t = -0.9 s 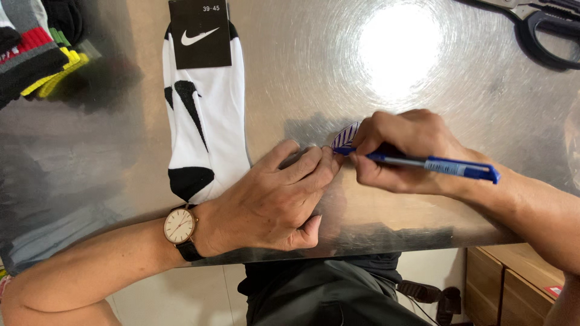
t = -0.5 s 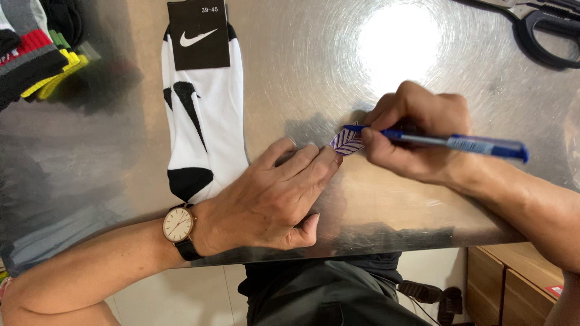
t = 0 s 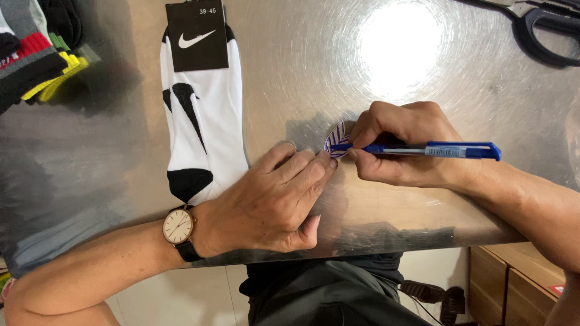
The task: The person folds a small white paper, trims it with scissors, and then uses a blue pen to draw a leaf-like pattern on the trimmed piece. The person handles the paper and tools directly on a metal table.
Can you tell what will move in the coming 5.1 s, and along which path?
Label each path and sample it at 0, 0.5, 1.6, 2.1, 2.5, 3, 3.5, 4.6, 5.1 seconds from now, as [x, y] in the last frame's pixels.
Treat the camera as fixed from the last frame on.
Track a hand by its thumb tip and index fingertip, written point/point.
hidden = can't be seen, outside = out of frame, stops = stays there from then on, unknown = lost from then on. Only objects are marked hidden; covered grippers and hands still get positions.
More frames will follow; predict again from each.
blue ballpoint pen: [415, 150] [411, 161] [420, 156] [426, 149] [437, 128] [433, 132] [431, 137] [426, 143] [418, 152]
right hand: [349, 162]/[369, 149] [347, 157]/[366, 147] [353, 140]/[379, 128] [360, 132]/[384, 122] [367, 122]/[390, 115] [363, 128]/[384, 121] [364, 127]/[385, 120] [357, 133]/[378, 123] [351, 143]/[371, 131]

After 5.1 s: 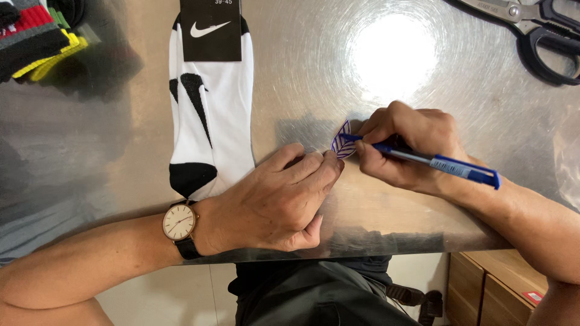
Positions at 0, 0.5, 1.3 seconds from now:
blue ballpoint pen: [420, 159] [416, 166] [449, 123]
left hand: [312, 213]/[324, 170] [319, 211]/[327, 163] [309, 197]/[335, 162]
right hand: [355, 148]/[375, 137] [353, 159]/[371, 150] [379, 134]/[394, 125]

